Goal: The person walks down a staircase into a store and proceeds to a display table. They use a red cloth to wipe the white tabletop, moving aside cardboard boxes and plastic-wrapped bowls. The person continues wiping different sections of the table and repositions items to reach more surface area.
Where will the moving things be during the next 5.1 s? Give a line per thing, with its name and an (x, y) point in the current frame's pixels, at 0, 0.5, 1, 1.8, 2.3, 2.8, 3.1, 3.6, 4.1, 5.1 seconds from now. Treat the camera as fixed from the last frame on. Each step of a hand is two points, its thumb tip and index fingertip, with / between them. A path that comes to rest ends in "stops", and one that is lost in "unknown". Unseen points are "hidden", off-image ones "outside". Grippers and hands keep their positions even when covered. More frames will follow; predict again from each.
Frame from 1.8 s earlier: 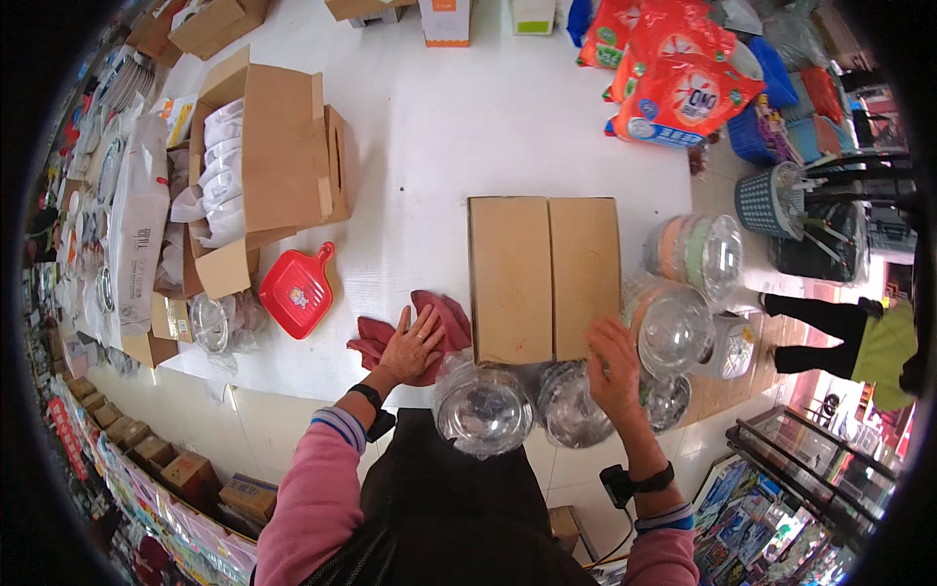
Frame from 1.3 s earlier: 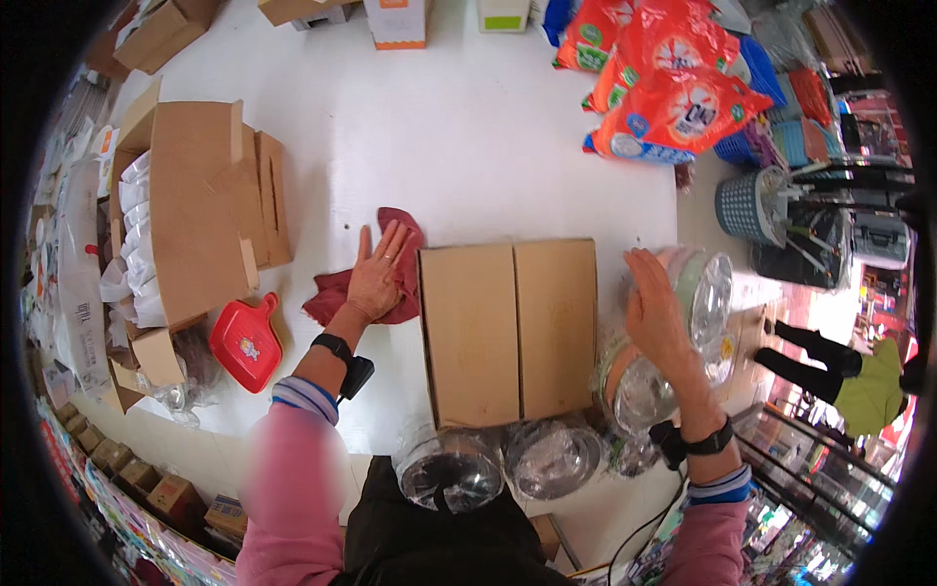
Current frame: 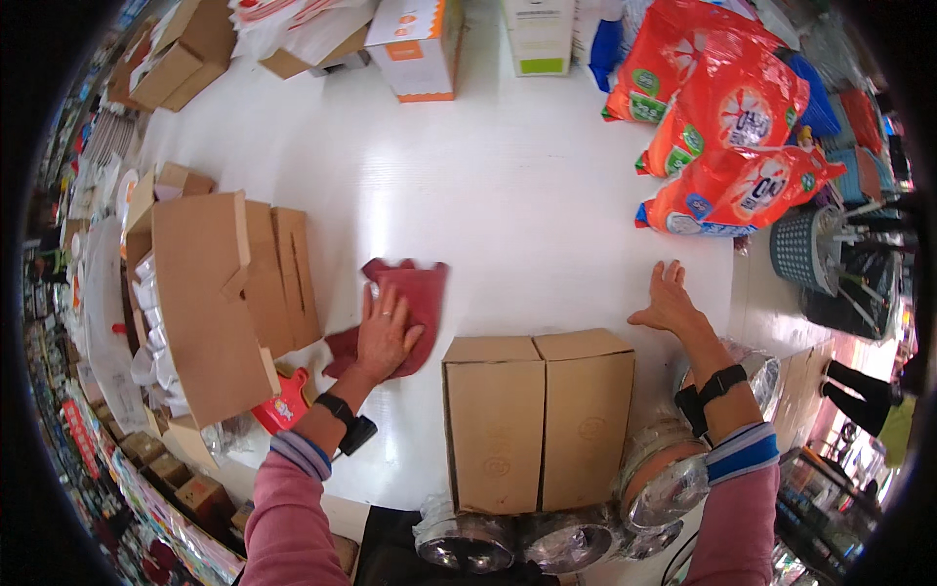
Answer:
red cloth: (395, 315) (522, 269) (567, 152) (390, 332) (368, 424) (365, 444) (370, 350) (389, 323) (448, 165) (382, 401)
left hand: (423, 328)/(406, 294) (544, 299)/(575, 259) (592, 160)/(583, 115) (407, 324)/(365, 295) (371, 415)/(337, 400) (329, 422)/(326, 414) (365, 386)/(342, 364) (417, 354)/(409, 310) (463, 199)/(462, 158) (414, 421)/(389, 391)
right hand: (632, 322)/(664, 265) (626, 320)/(661, 271) (631, 322)/(662, 274) (654, 305)/(664, 258) (670, 341)/(671, 288) (658, 466)/(660, 436) (689, 408)/(693, 376) (660, 323)/(668, 287) (654, 344)/(662, 293) (676, 291)/(673, 253)

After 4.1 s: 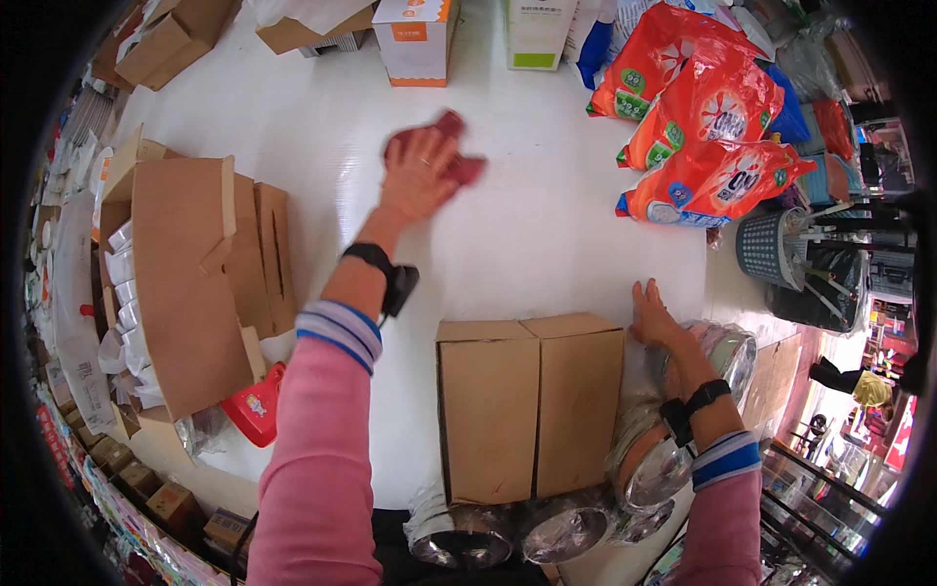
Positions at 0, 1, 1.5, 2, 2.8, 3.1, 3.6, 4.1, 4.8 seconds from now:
red cloth: (435, 152) (361, 395) (355, 375) (321, 434) (340, 565) (414, 549) (441, 546) (522, 579) (608, 557)
left hand: (447, 187)/(449, 145) (394, 415)/(368, 383) (387, 394)/(358, 361) (342, 443)/(314, 426) (356, 564)/(347, 545) (419, 552)/(420, 543) (442, 550)/(438, 548) (531, 574)/(520, 581) (616, 543)/(618, 547)
right hand: (632, 332)/(639, 283) (654, 280)/(650, 245) (676, 377)/(684, 328) (683, 509)/(701, 477) (613, 565)/(617, 552) outside/(604, 582) (646, 556)/(639, 539) (689, 503)/(687, 485) (742, 428)/(738, 419)

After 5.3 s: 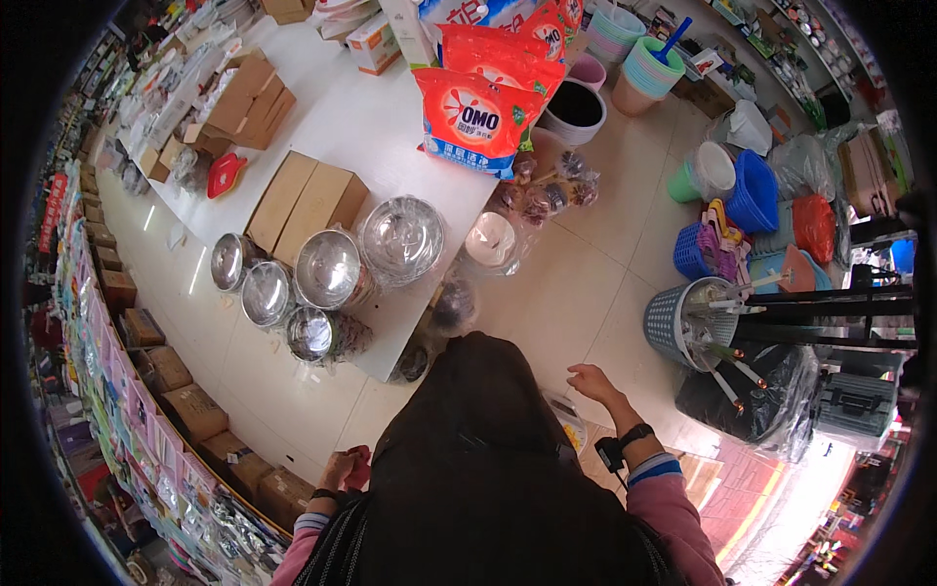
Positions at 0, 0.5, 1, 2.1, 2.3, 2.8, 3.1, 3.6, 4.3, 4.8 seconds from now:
red cloth: (356, 469) (375, 443) (435, 266) (494, 203) (477, 197) stops
closed brown cardboard box: (322, 214) (322, 214) (322, 214) (322, 214) (322, 214) (322, 214) (322, 214) (318, 210) (336, 172) (339, 102)
left hand: (360, 453)/(365, 455) (367, 425)/(374, 426) (405, 324)/(374, 291) (324, 321)/(308, 308) (313, 264)/(296, 247) (333, 238)/(306, 207) (339, 239)/(309, 205) (342, 237)/(318, 191) (350, 191)/(335, 148) (348, 94)/(317, 84)
right hand: (570, 381)/(569, 372) (547, 312)/(540, 309) (440, 244)/(419, 257) (475, 202)/(465, 176) (460, 195)/(444, 170) (456, 202)/(444, 166) stops

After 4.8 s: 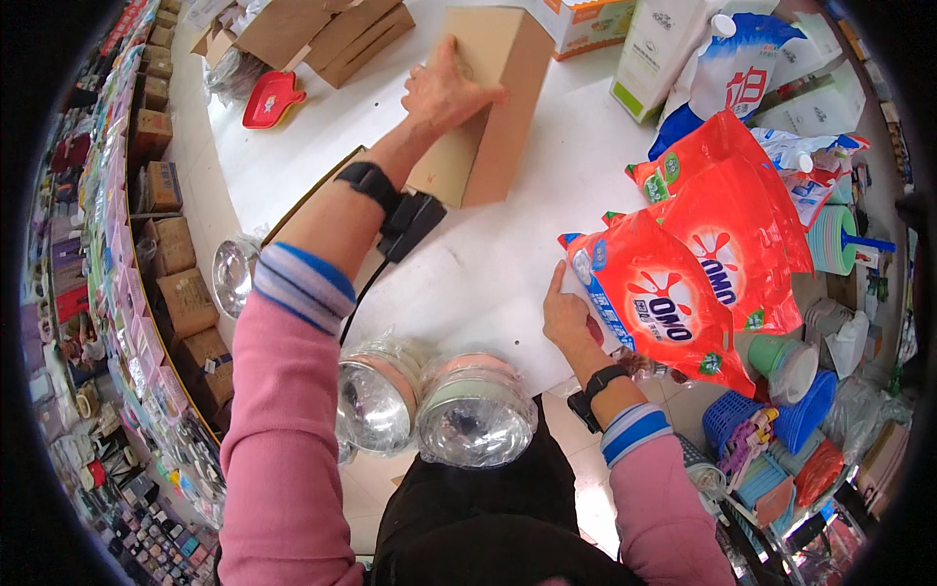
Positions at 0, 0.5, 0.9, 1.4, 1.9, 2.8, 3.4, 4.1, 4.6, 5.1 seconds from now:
red cloth: (591, 328) (594, 335) (597, 334) (598, 332) (596, 330) (599, 333) (570, 327) (671, 385) (466, 521) (322, 524)
closed brown cardboard box: (315, 209) (315, 209) (315, 209) (340, 220) (332, 199) (324, 117) stops
left hand: (501, 102)/(452, 43) (474, 84)/(426, 51) (357, 252)/(345, 171) (353, 246)/(352, 173) (337, 213)/(321, 143) (333, 133)/(335, 87) (244, 411)/(221, 384) (376, 531)/(365, 523) (366, 537)/(362, 529) (320, 518)/(317, 507)
right hand: (554, 316)/(568, 264) (557, 321)/(570, 268) (561, 322)/(572, 268) (561, 318)/(573, 265) (560, 318)/(571, 265) (565, 323)/(574, 270) (547, 307)/(566, 263) (682, 365)/(680, 343) (467, 531)/(461, 496) (304, 514)/(303, 499)

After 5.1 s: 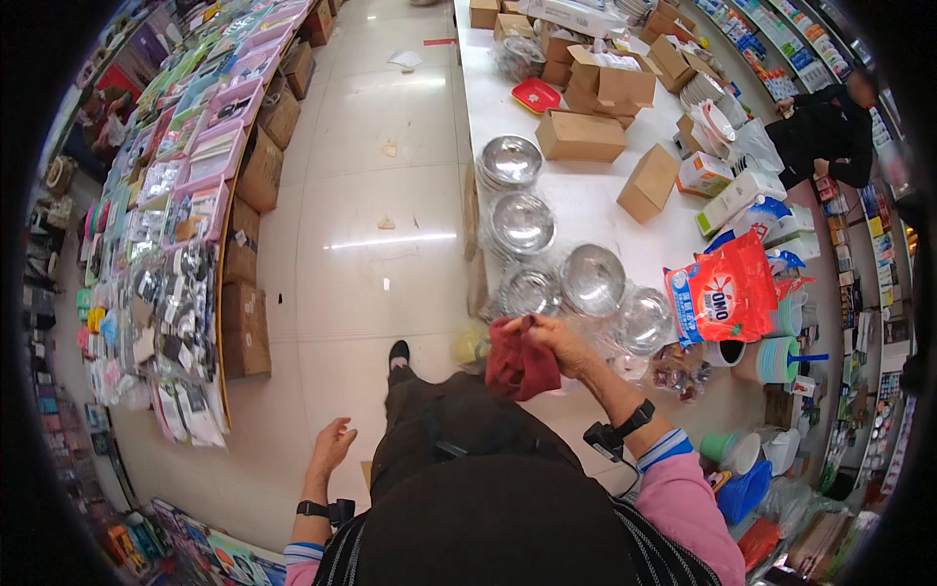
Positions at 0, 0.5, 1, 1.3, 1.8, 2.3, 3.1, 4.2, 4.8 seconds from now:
red cloth: (520, 359) (368, 305) (428, 112) (504, 116) (631, 185) (618, 267) (550, 211) (600, 189) (604, 267)
left hand: (354, 431)/(347, 420) (342, 306)/(360, 287) (399, 117)/(420, 110) (476, 131)/(493, 123) (477, 114)/(480, 114) (481, 149)/(486, 133) stops
right hand: (522, 333)/(506, 328) (383, 290)/(373, 283) (473, 173)/(470, 177) (524, 121)/(503, 110) (647, 192)/(649, 192) (620, 269)/(633, 281) (557, 220)/(559, 215) (591, 191)/(599, 184) (603, 273)/(606, 271)

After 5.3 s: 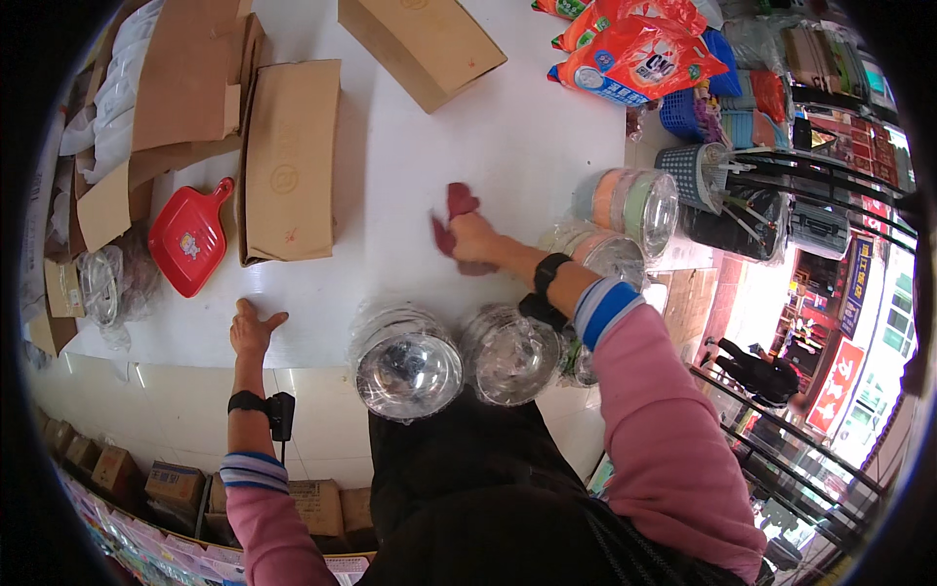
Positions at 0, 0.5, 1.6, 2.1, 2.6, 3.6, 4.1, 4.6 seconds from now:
red cloth: (461, 229) (481, 199) (420, 296) (512, 235) (491, 251) (461, 199) (390, 251) (471, 268)
left hand: (282, 319)/(248, 307) (282, 316)/(247, 306) (400, 294)/(405, 244) (498, 261)/(517, 241) (473, 286)/(500, 285) (441, 238)/(475, 212) (387, 270)/(410, 267) (447, 289)/(481, 287)
right hand: (463, 247)/(461, 241) (498, 202)/(499, 195) (452, 374)/(446, 307) (528, 445)/(525, 427) (499, 462)/(495, 448) (509, 449)/(504, 437) (511, 442)/(508, 432) (505, 454)/(502, 445)

